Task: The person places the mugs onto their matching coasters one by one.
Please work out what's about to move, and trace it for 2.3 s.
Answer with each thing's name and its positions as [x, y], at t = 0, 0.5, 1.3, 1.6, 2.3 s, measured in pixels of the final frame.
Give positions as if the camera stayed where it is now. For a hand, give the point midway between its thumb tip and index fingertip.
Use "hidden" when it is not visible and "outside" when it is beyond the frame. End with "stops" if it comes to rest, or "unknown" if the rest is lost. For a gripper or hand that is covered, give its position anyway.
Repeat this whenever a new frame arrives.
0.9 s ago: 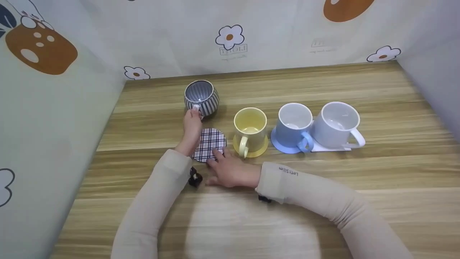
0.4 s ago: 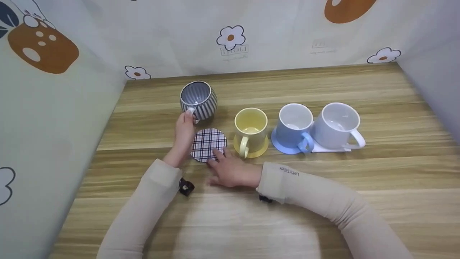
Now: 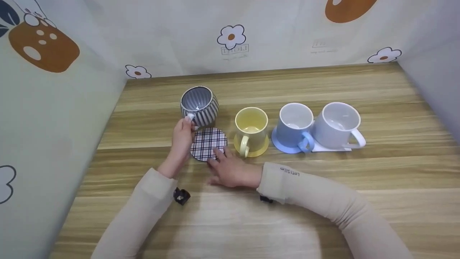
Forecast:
gray striped mug: [199, 107] [200, 117] [203, 129] [202, 131] [205, 134]
left hand: [189, 123] [188, 133] [189, 146] [188, 148] [192, 151]

